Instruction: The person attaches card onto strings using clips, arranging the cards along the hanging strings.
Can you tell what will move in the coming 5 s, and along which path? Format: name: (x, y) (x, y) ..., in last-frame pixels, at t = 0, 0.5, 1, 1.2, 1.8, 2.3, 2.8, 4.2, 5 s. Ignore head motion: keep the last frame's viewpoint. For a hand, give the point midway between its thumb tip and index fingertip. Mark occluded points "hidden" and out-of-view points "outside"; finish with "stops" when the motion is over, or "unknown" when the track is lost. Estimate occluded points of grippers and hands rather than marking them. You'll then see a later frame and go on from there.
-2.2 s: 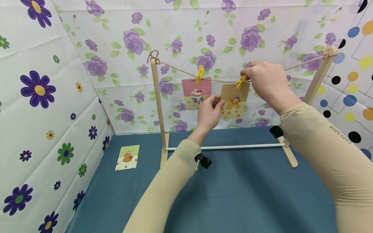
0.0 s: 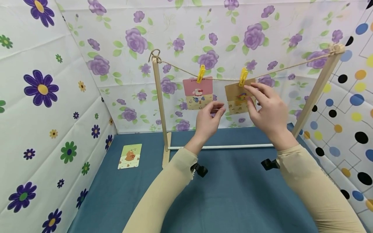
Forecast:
left hand: (222, 107) (220, 115) (217, 130) (218, 138) (212, 152) (195, 153) (170, 151) (129, 153) (130, 148)
right hand: (243, 93) (244, 106) (237, 119) (235, 125) (229, 134) (219, 140) (206, 149) (172, 173) (163, 178)

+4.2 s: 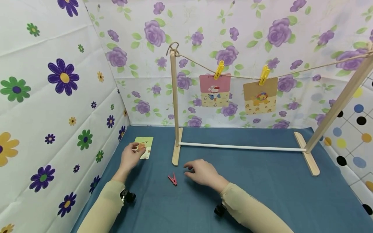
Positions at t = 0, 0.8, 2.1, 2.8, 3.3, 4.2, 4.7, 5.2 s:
right hand: (182, 169) (172, 174) (170, 180) (169, 175) (170, 173) (174, 173) stops

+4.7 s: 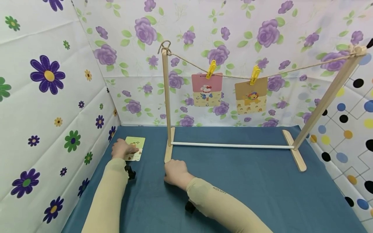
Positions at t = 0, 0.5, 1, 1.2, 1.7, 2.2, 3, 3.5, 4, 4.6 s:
green cartoon card: (135, 148) (134, 149) (136, 150) (137, 150) (140, 149) (142, 148) (143, 144) (143, 145) (147, 147) (153, 147)
red clothespin: hidden hidden (175, 174) (175, 173) (179, 172) (182, 170) (188, 166) (192, 162) (199, 157) (209, 152)
left hand: (128, 145) (126, 148) (127, 148) (128, 148) (131, 148) (134, 147) (136, 145) (137, 146) (140, 148) (146, 147)
right hand: (167, 175) (168, 175) (169, 173) (170, 171) (175, 171) (178, 168) (187, 165) (192, 161) (198, 155) (209, 151)

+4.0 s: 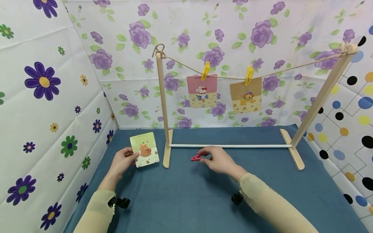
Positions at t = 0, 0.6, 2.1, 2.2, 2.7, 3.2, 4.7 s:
green cartoon card: (145, 150) (150, 149) (166, 154) (168, 155) (179, 155) (191, 151) (237, 133)
red clothespin: (196, 158) (206, 153) (232, 142) (234, 140) (248, 130) (259, 122) (293, 94)
left hand: (138, 150) (144, 150) (159, 155) (161, 155) (170, 155) (182, 151) (225, 134)
right hand: (196, 157) (207, 152) (234, 140) (236, 139) (251, 129) (262, 121) (297, 91)

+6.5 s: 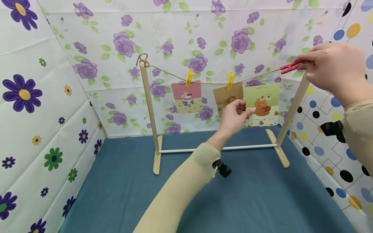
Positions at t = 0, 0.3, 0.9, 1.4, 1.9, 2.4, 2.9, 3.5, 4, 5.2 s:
green cartoon card: (262, 105) (267, 104) (270, 99) (268, 97) (270, 95) (269, 96) (268, 97) (268, 98) (269, 97) hidden
red clothespin: (290, 67) (288, 65) (289, 64) (287, 63) (285, 62) (284, 64) (284, 67) (282, 70) (282, 72) hidden
left hand: (247, 108) (252, 106) (257, 102) stops
right hand: (300, 64) (296, 62) (297, 59) (293, 59) (290, 58) (287, 60) (286, 63) (285, 67) (285, 68) unknown

